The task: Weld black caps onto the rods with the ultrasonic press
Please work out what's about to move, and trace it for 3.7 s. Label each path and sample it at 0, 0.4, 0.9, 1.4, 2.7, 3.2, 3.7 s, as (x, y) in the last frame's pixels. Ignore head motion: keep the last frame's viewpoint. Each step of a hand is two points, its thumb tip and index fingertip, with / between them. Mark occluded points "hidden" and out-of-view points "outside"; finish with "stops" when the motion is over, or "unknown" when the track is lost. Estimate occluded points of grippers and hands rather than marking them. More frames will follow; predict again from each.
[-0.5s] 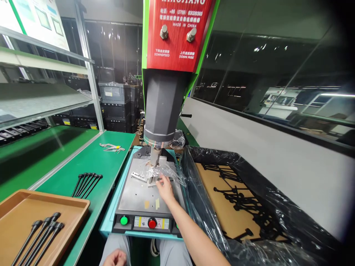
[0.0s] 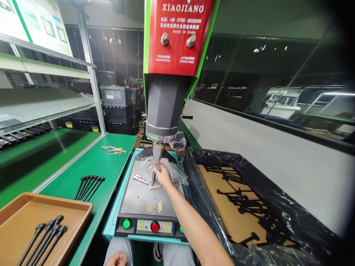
black rod with round head: (154, 176) (157, 179) (153, 218) (134, 225) hidden hidden hidden
right hand: (155, 168)/(156, 163) (158, 170)/(157, 168) (158, 207)/(156, 201) (138, 229)/(140, 208) unknown

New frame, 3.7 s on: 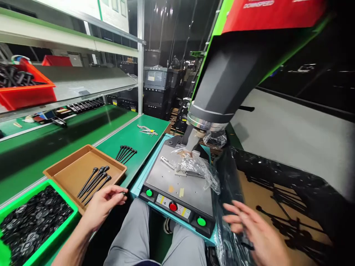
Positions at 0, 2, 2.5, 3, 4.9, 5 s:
black rod with round head: (246, 238) hidden hidden hidden (188, 160) (187, 162)
small black cap: (125, 194) hidden hidden (159, 193) (191, 153) (190, 154)

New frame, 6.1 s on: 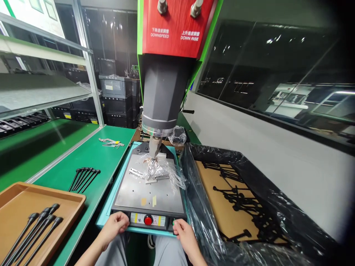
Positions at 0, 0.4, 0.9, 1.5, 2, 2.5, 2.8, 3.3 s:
black rod with round head: (151, 168) (151, 168) (151, 168) (151, 168) (151, 168) (151, 169) (151, 184) (145, 216)
left hand: (131, 216)/(127, 221) (128, 218)/(125, 227) (129, 224)/(125, 233) (130, 227)/(126, 235) (129, 233)/(125, 242) (130, 236)/(126, 245) (129, 231)/(126, 241) (142, 229)/(144, 229)
right hand: (173, 219)/(173, 225) (175, 221)/(174, 228) (170, 229)/(169, 236) (162, 208)/(160, 210) (155, 172)/(156, 164) (153, 161)/(152, 158) (156, 171)/(155, 168) (147, 217)/(146, 207)

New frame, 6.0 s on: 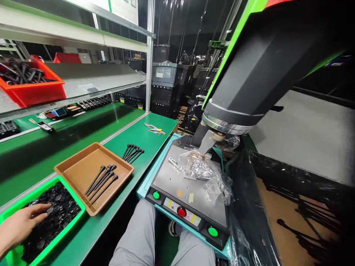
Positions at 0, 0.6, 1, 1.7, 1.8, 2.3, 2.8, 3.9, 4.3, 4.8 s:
black rod with round head: hidden outside (178, 229) (179, 233) (180, 233) (182, 229) (188, 222) (200, 165) (197, 165) (197, 164)
small black cap: hidden (150, 200) (177, 222) (182, 228) (183, 229) (185, 225) (191, 217) (203, 158) stops
clear plastic film: (205, 172) (205, 172) (205, 172) (205, 172) (205, 172) (205, 172) (205, 172) (200, 167) stops

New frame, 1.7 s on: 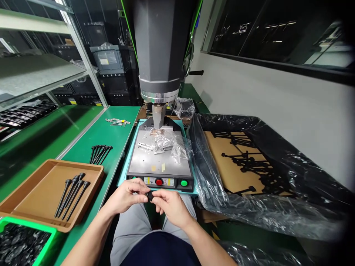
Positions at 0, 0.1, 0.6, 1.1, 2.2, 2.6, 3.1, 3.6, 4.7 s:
black rod with round head: (151, 199) (152, 199) (153, 196) (157, 188) (158, 140) stops
small black cap: (149, 195) (150, 195) (152, 191) (157, 183) (159, 133) (158, 132) (159, 132) hidden hidden
left hand: (150, 200)/(151, 195) (151, 199)/(152, 195) (151, 194)/(151, 189) (156, 187)/(158, 182) (148, 138)/(145, 140) (147, 135)/(144, 137) (147, 136)/(144, 138) (150, 148)/(147, 150) (134, 179)/(134, 184)
right hand: (154, 198)/(150, 198) (154, 198)/(150, 198) (155, 194)/(152, 195) (157, 188)/(155, 183) (160, 136)/(159, 132) (156, 132)/(157, 130) (159, 131)/(158, 130) (167, 141)/(169, 136) (184, 182)/(182, 186)

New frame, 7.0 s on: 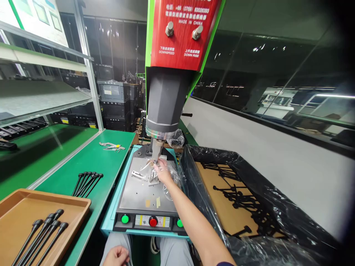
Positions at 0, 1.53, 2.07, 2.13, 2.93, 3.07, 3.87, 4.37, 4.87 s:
black rod with round head: (154, 172) (35, 253) (35, 250) (35, 250) (35, 250) hidden hidden hidden hidden
black rod with round head: hidden hidden hidden hidden hidden (217, 197) (148, 232) (145, 232) (153, 227)
small black cap: hidden hidden hidden hidden hidden hidden (139, 221) (138, 223) (150, 218)
left hand: (130, 247)/(127, 260) (40, 251)/(34, 257) unknown
right hand: (155, 164)/(155, 160) (145, 233)/(144, 230) unknown

